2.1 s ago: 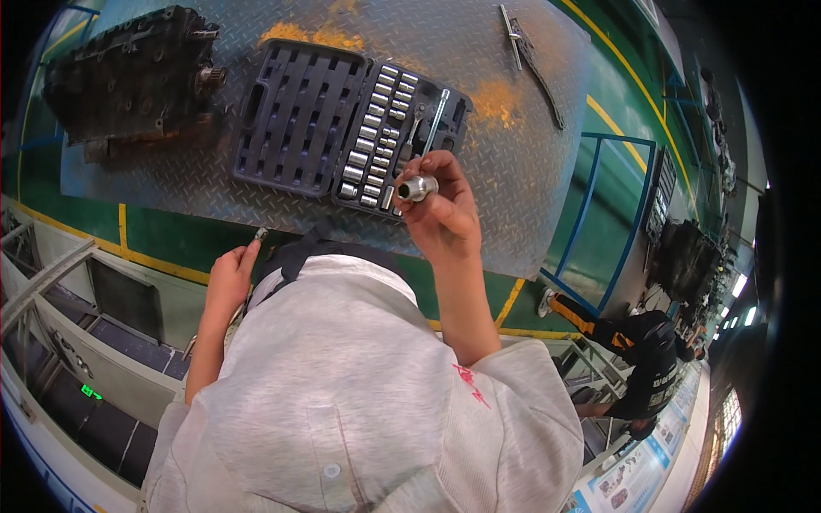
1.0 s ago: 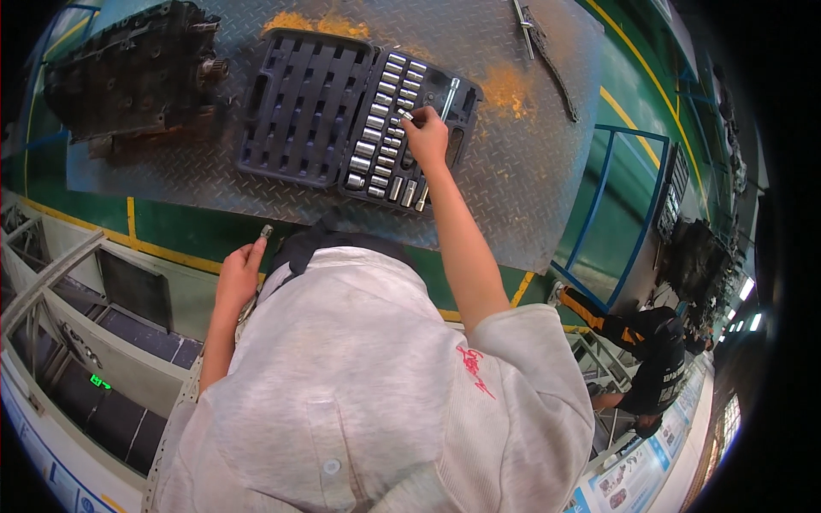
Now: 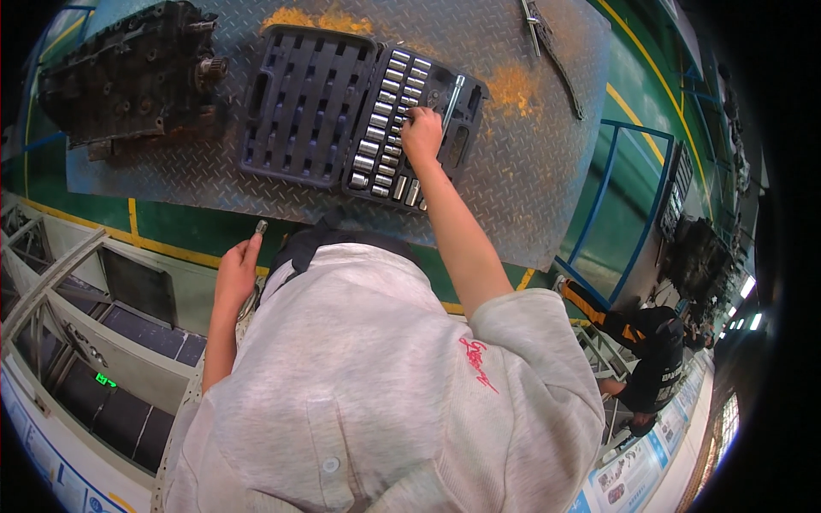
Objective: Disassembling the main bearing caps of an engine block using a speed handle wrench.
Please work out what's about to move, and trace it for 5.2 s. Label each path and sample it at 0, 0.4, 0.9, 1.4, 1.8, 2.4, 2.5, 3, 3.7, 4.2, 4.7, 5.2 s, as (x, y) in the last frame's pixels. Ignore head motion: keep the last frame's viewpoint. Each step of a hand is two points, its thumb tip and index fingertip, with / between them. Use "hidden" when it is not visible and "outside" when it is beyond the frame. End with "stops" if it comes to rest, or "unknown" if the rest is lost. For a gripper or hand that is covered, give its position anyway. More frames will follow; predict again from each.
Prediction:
steel speed handle wrench: (253, 282) (251, 286) (249, 287) (248, 283) (242, 280) (247, 292) (247, 296) (250, 306) (152, 351) (118, 355) (64, 264) (34, 226)
small chrome socket: (395, 131) (395, 131) (401, 133) (400, 168) outside (442, 458) (457, 440) (456, 480) (93, 404) (60, 388) outside outside
left hand: (257, 236)/(256, 244) (259, 234)/(257, 244) (259, 235)/(256, 245) (257, 230)/(255, 242) (261, 220)/(256, 231) (262, 229)/(257, 244) (261, 231)/(257, 249) (264, 239)/(260, 249) (154, 317)/(162, 319) (97, 319)/(114, 318) (57, 238)/(69, 246) (57, 207)/(60, 205)
right hand: (410, 119)/(413, 113) (393, 154)/(405, 150) (395, 134)/(405, 135) (403, 162)/(424, 145) (405, 254)/(445, 229) (389, 272)/(436, 221) (392, 269)/(441, 225) (389, 256)/(414, 221) (136, 299)/(138, 291) (75, 314)/(78, 306) (46, 219)/(52, 211) (20, 230)/(8, 200)

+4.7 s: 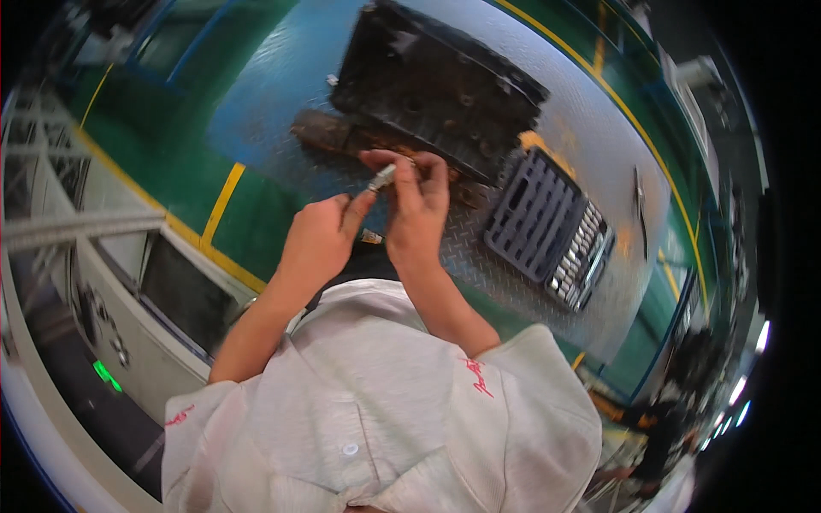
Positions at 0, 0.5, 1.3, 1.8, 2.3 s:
steel speed handle wrench: (327, 237) (265, 139) outside outside outside
small chrome socket: (386, 174) (392, 152) (418, 31) outside (417, 20)
left hand: (368, 196)/(350, 219) (371, 157)/(357, 158) outside outside outside
right hand: (402, 162)/(408, 162) (365, 124)/(400, 65) unknown

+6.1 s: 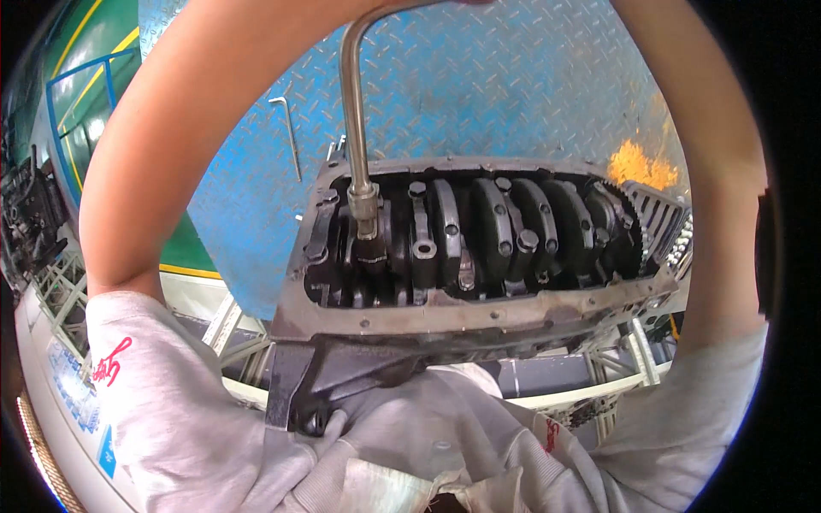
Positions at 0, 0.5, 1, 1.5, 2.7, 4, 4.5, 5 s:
steel speed handle wrench: (359, 26) (351, 58) hidden outside (599, 478) (708, 299) (682, 245) (676, 269)

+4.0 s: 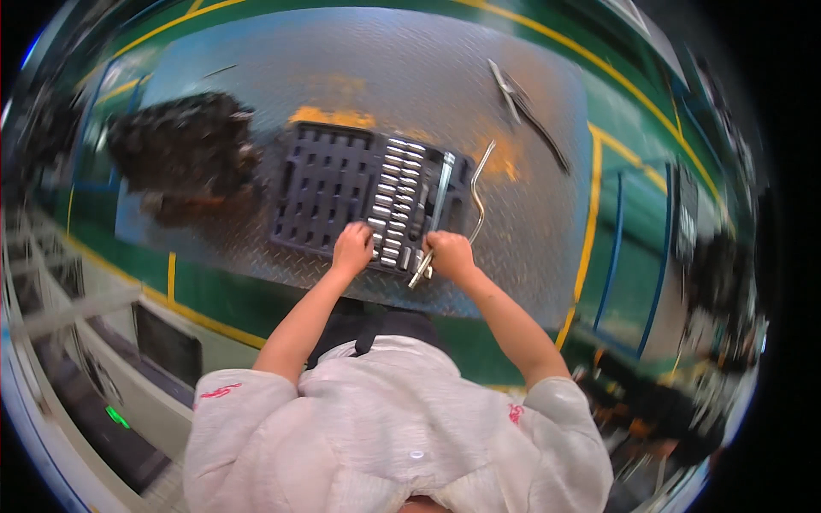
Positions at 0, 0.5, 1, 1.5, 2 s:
steel speed handle wrench: (478, 218) (442, 201) (440, 227) stops
left hand: (369, 240)/(368, 235) (295, 351)/(296, 351) (283, 346)/(286, 347) (257, 349)/(260, 350) (206, 315)/(210, 316)
right hand: (427, 246)/(432, 248) (430, 231)/(427, 225) (380, 258)/(385, 253) (298, 242)/(303, 239) (275, 174)/(279, 180)

